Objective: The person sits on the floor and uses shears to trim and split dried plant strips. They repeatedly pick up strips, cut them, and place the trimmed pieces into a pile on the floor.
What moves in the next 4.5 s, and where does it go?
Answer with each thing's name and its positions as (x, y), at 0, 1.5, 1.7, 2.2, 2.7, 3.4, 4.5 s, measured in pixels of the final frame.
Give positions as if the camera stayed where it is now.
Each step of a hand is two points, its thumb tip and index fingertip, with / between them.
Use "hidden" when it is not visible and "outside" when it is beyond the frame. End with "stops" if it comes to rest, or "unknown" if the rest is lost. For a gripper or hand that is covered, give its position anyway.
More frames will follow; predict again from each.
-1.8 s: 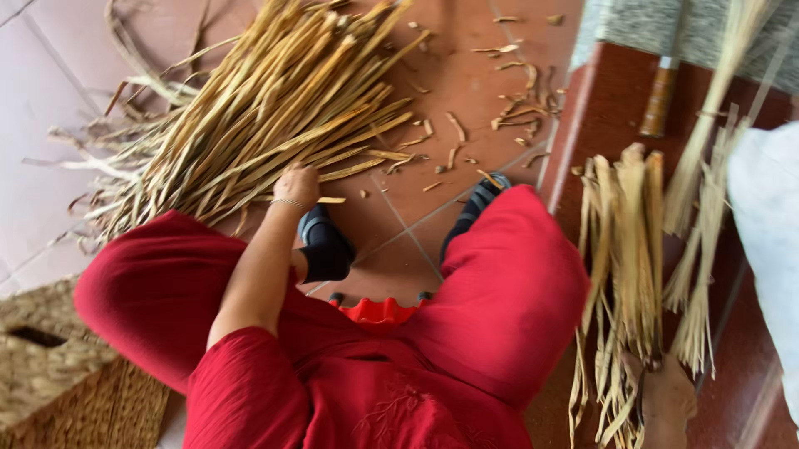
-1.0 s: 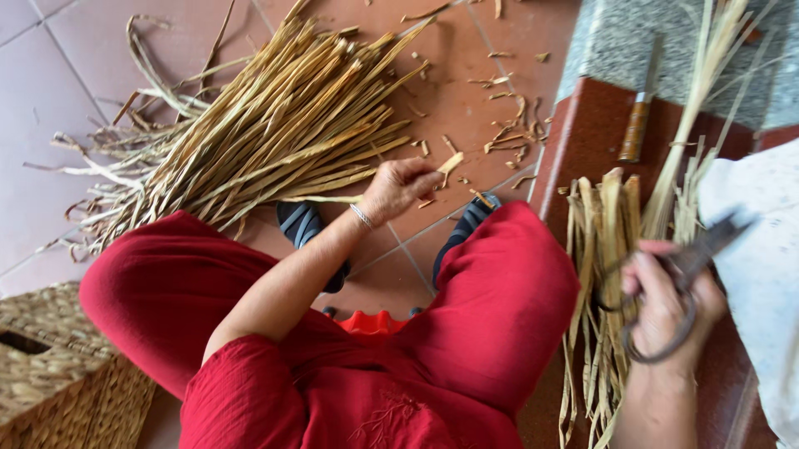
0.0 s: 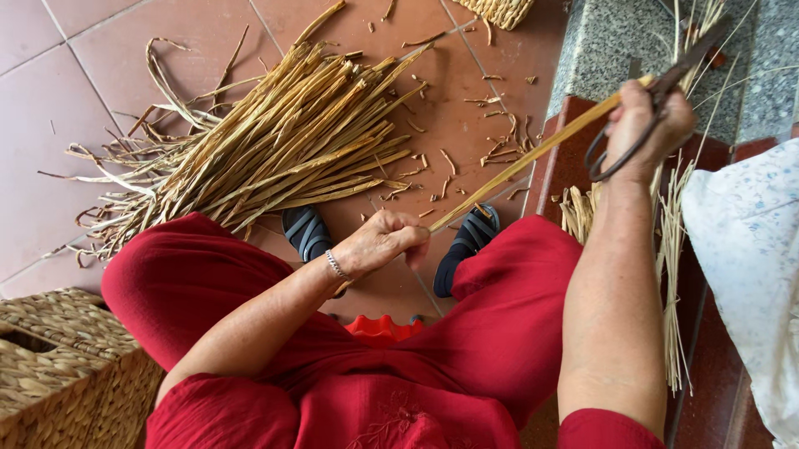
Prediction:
metal shears: (655, 95) (459, 174) (462, 162) (474, 157) (605, 130) outside hidden
dried plant strip: (499, 178) (378, 164) (383, 173) (388, 173) (475, 162) (644, 306) hidden
left hand: (425, 234)/(417, 257) (371, 184)/(377, 183) (379, 192)/(382, 186) (386, 191)/(389, 188) (399, 205)/(394, 200) (573, 219)/(618, 188) (323, 182)/(323, 160)
right hand: (630, 86)/(637, 84) (449, 166)/(430, 166) (457, 151)/(438, 162) (439, 161)/(443, 159) (569, 122)/(570, 135) (746, 436)/(734, 433) (754, 370)/(760, 376)

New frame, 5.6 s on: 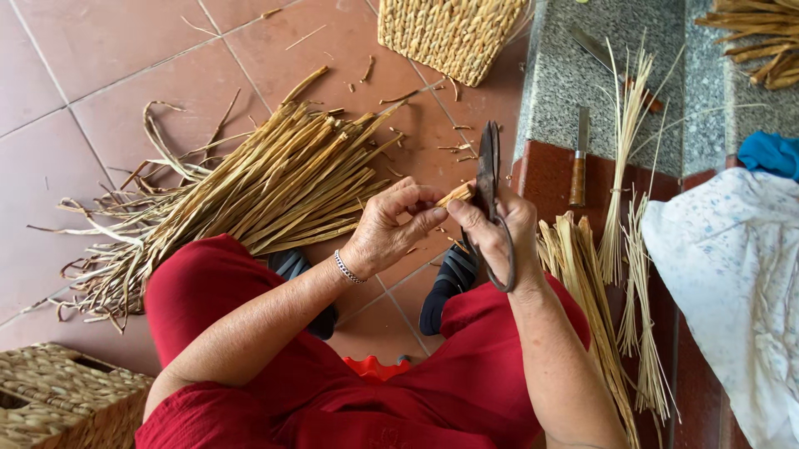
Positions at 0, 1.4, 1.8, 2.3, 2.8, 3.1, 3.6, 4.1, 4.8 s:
metal shears: (489, 197) (456, 189) (429, 207) (420, 209) (424, 206) (444, 191) (453, 179) (485, 159) (649, 167)
dried plant strip: (447, 201) (384, 251) (373, 242) (367, 246) (364, 256) (378, 242) (395, 244) (421, 240) (509, 231)
left hand: (442, 219)/(442, 201) (415, 203)/(411, 198) (385, 170)/(395, 166) (386, 172)/(390, 173) (400, 191)/(402, 194) (392, 174)/(398, 171) (420, 205)/(423, 217) (439, 208)/(442, 229) (435, 279)/(430, 295)
right hand: (455, 203)/(461, 199) (429, 193)/(427, 189) (400, 206)/(410, 170) (399, 209)/(413, 193) (409, 205)/(416, 197) (410, 198)/(413, 195) (427, 177)/(431, 183) (469, 148)/(467, 164) (632, 147)/(629, 153)

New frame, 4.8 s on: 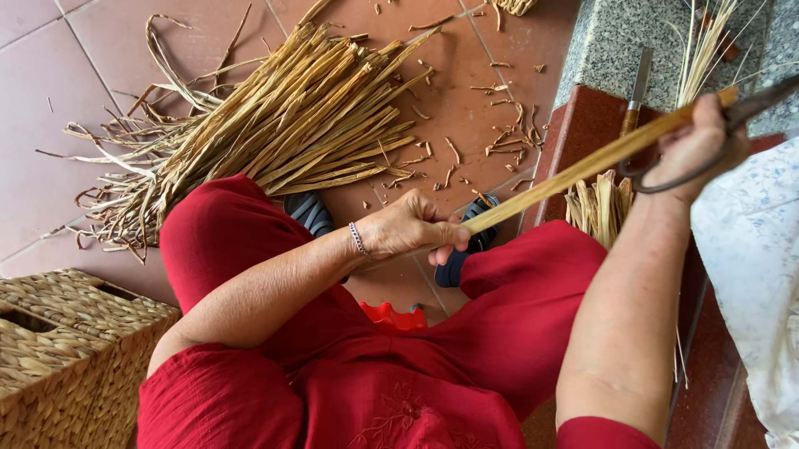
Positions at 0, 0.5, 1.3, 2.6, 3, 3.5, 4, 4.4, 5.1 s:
metal shears: (724, 122) (756, 194) (517, 181) (561, 134) (537, 141) (666, 133) (730, 383) outside (697, 389)
dried plant strip: (549, 187) (556, 222) (392, 145) (453, 180) (455, 181) (484, 178) (626, 241) (644, 306) hidden
left hand: (465, 235)/(457, 251) (439, 259)/(435, 271) (404, 135)/(417, 147) (441, 201)/(433, 197) (454, 197)/(437, 201) (430, 211)/(430, 205) (475, 167)/(487, 161) (547, 189)/(561, 183) (357, 200)/(361, 192)
right hand: (709, 97)/(703, 103) (770, 157)/(767, 161) (483, 189)/(484, 144) (528, 124)/(525, 134) (496, 141)/(503, 155) (633, 112)/(625, 130) (756, 368)/(739, 363) (679, 446)/(668, 440) (703, 374)/(703, 371)

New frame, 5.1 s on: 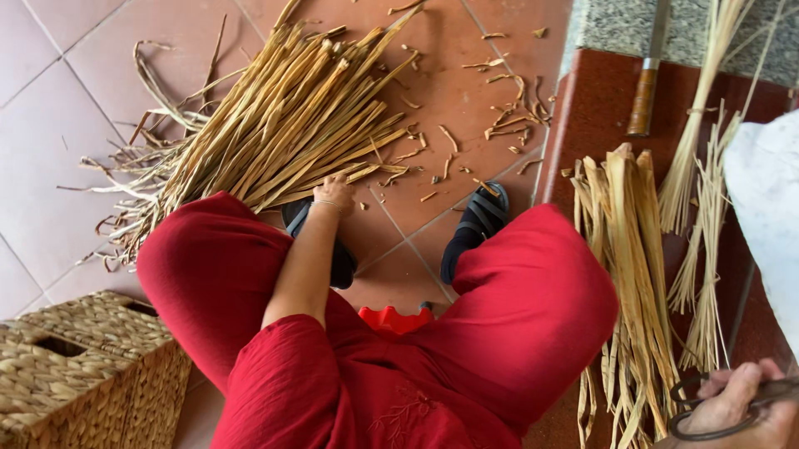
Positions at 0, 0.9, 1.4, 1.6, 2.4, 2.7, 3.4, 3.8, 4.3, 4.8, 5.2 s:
metal shears: (743, 399) (576, 147) (507, 156) (474, 152) (435, 141) (403, 165) (404, 167) (422, 158) (450, 127) (486, 111) (577, 86)
dried plant strip: hidden (473, 134) (453, 152) (408, 175) (365, 117) (352, 131) (351, 186) (363, 193) (392, 142) (412, 140) (448, 161)
left hand: (352, 202)/(357, 193) (447, 154)/(461, 143) (439, 164)/(442, 166) (416, 159)/(424, 168) (367, 113)/(375, 108) (358, 106)/(361, 103) (365, 121)/(373, 122) (379, 129)/(386, 132) (398, 146)/(408, 146) (405, 152)/(412, 170) (429, 177)/(434, 204)
right hand: (749, 383)/(751, 377) (524, 134)/(528, 117) (456, 163)/(466, 158) (434, 161)/(437, 158) (395, 141)/(405, 127) (373, 158)/(393, 135) (377, 165)/(403, 157) (405, 147)/(418, 161) (412, 128)/(419, 130) (449, 110)/(452, 123) (535, 62)/(534, 83)

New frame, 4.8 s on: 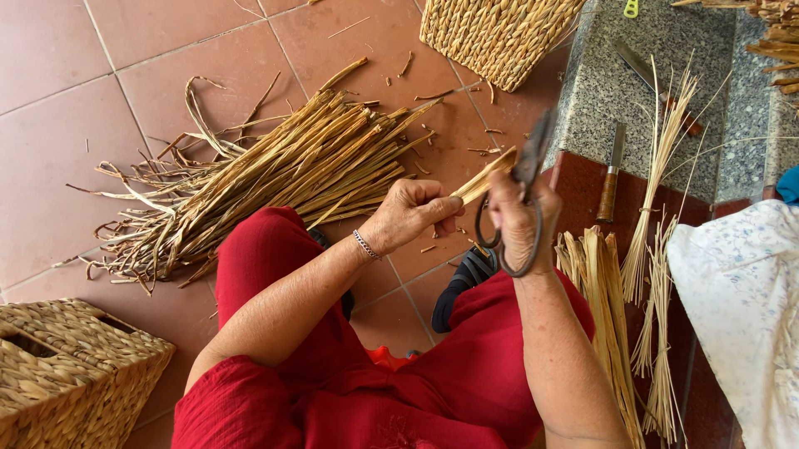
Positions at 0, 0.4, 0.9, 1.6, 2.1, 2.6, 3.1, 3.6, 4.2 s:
metal shears: (524, 181) (588, 174) (722, 231) (740, 326) (721, 301) (577, 207) (512, 210) (535, 205) (579, 195)
dried plant strip: (464, 193) (492, 211) (570, 243) (539, 292) (556, 266) (483, 206) (447, 199) (463, 224) (490, 215)
left hand: (458, 201)/(457, 217) (479, 220)/(475, 243) (463, 274)/(455, 292) (419, 291)/(409, 306) (407, 260)/(428, 255) (412, 192)/(424, 193) (409, 194)/(417, 200) (410, 189)/(426, 205) (434, 240)/(434, 197)
right hand: (500, 175)/(495, 186) (562, 155)/(558, 168) (715, 203)/(701, 216) (787, 293)/(767, 305) (772, 268)/(753, 287) (556, 196)/(598, 150) (517, 214)/(509, 162) (510, 195)/(508, 198) (550, 189)/(547, 188)

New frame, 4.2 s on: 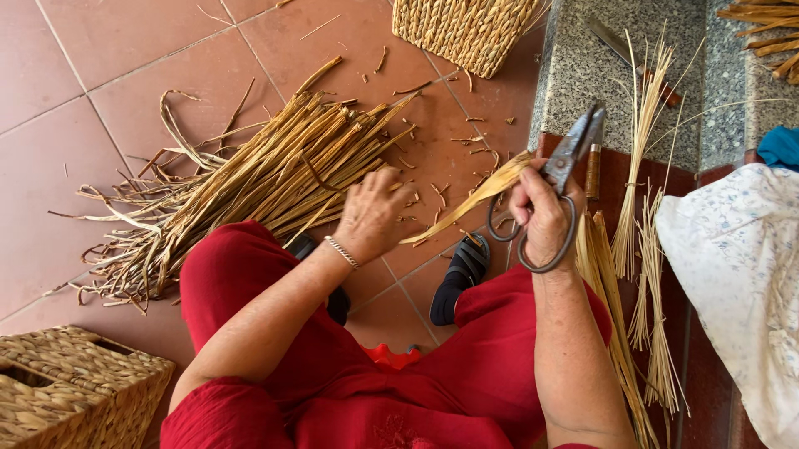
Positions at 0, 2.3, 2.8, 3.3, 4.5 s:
metal shears: (557, 175) hidden (642, 261) (605, 264) (522, 161)
dried plant strip: (472, 202) (787, 424) hidden hidden hidden
dried plant strip: hidden hidden hidden (330, 212) (454, 173)
left hand: (421, 232)/(417, 189) (340, 237)/(340, 223) (344, 247)/(343, 236) (343, 227)/(341, 225) (445, 185)/(455, 169)
right hand: (528, 171)/(525, 170) outside (635, 271)/(645, 279) (589, 248)/(595, 251) (486, 167)/(490, 160)

